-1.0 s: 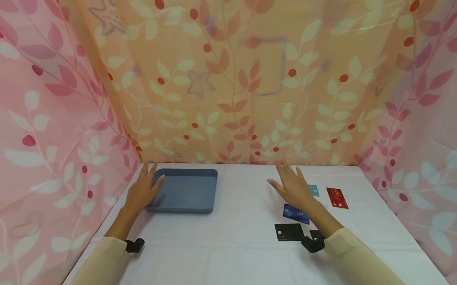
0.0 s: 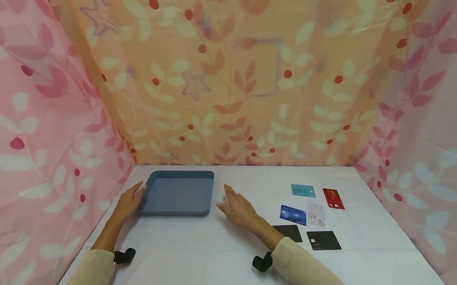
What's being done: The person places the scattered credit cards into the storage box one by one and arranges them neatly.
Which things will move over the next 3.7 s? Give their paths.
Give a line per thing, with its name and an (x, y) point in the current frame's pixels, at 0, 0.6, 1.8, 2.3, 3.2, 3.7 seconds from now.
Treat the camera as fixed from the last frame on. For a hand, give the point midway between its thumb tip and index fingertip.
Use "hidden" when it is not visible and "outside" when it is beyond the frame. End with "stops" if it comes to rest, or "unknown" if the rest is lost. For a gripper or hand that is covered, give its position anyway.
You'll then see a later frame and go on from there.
blue-gray plastic tray: (178, 193) (177, 193) (196, 195) (212, 195) (234, 196) (234, 195)
left hand: (141, 185) (140, 189) (160, 194) (177, 195) (199, 193) (199, 190)
right hand: (220, 196) (208, 198) (229, 199) (247, 201) (270, 201) (270, 201)

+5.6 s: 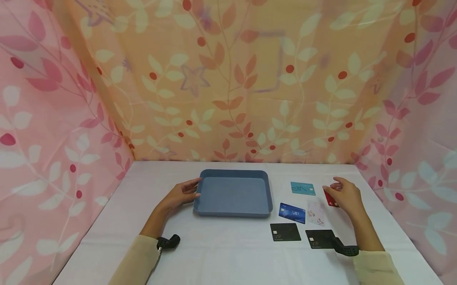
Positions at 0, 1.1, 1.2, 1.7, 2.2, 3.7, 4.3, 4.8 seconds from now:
red VIP card: (331, 197) (333, 195) (332, 196) (333, 196) (335, 194) (307, 183) (282, 181) (267, 180)
right hand: (330, 183) (339, 203) (339, 204) (340, 203) (344, 195) (314, 179) (289, 176) (273, 175)

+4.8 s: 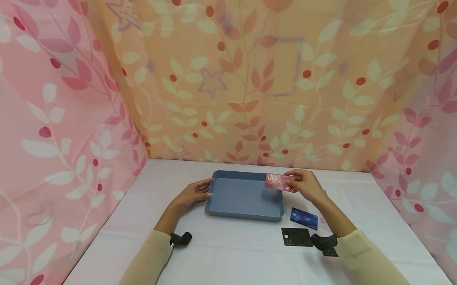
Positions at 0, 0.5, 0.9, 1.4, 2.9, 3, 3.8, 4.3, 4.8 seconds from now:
red VIP card: (279, 183) (261, 185) (252, 184) (240, 182) (226, 184) stops
right hand: (285, 179) (268, 180) (259, 179) (248, 178) (233, 182) stops

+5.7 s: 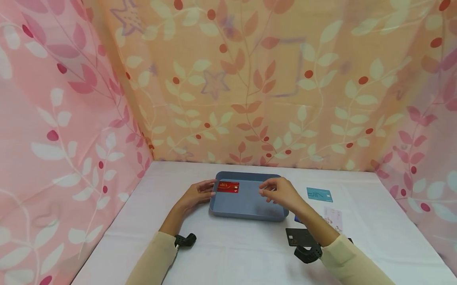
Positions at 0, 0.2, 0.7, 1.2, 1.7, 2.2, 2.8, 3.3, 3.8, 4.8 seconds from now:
right hand: (259, 192) (267, 195) (291, 204) (317, 219) (343, 233) (348, 247) (348, 256) (345, 253) stops

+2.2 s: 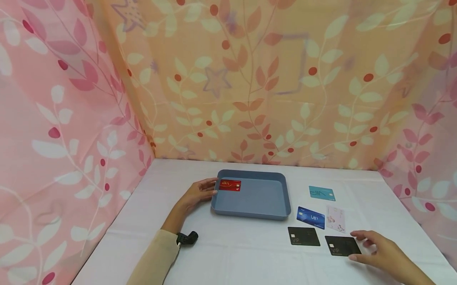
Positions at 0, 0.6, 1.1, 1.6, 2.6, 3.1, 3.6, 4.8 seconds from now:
black VIP card: (343, 246) (343, 246) (343, 246) (342, 246) (343, 245) (344, 247) (345, 248) (331, 235)
right hand: (351, 246) (351, 256) (348, 253) (346, 250) (347, 250) (350, 247) (354, 245) (342, 232)

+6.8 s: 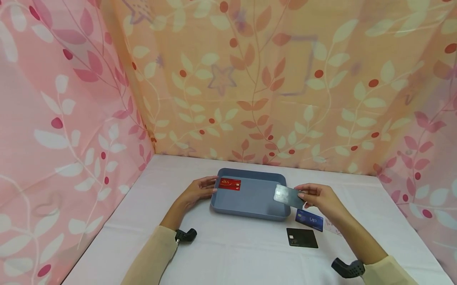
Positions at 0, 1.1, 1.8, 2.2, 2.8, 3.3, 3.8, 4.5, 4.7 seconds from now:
black VIP card: (289, 197) (266, 186) (256, 183) (253, 183) (251, 185) stops
right hand: (297, 192) (274, 181) (262, 178) (259, 179) stops

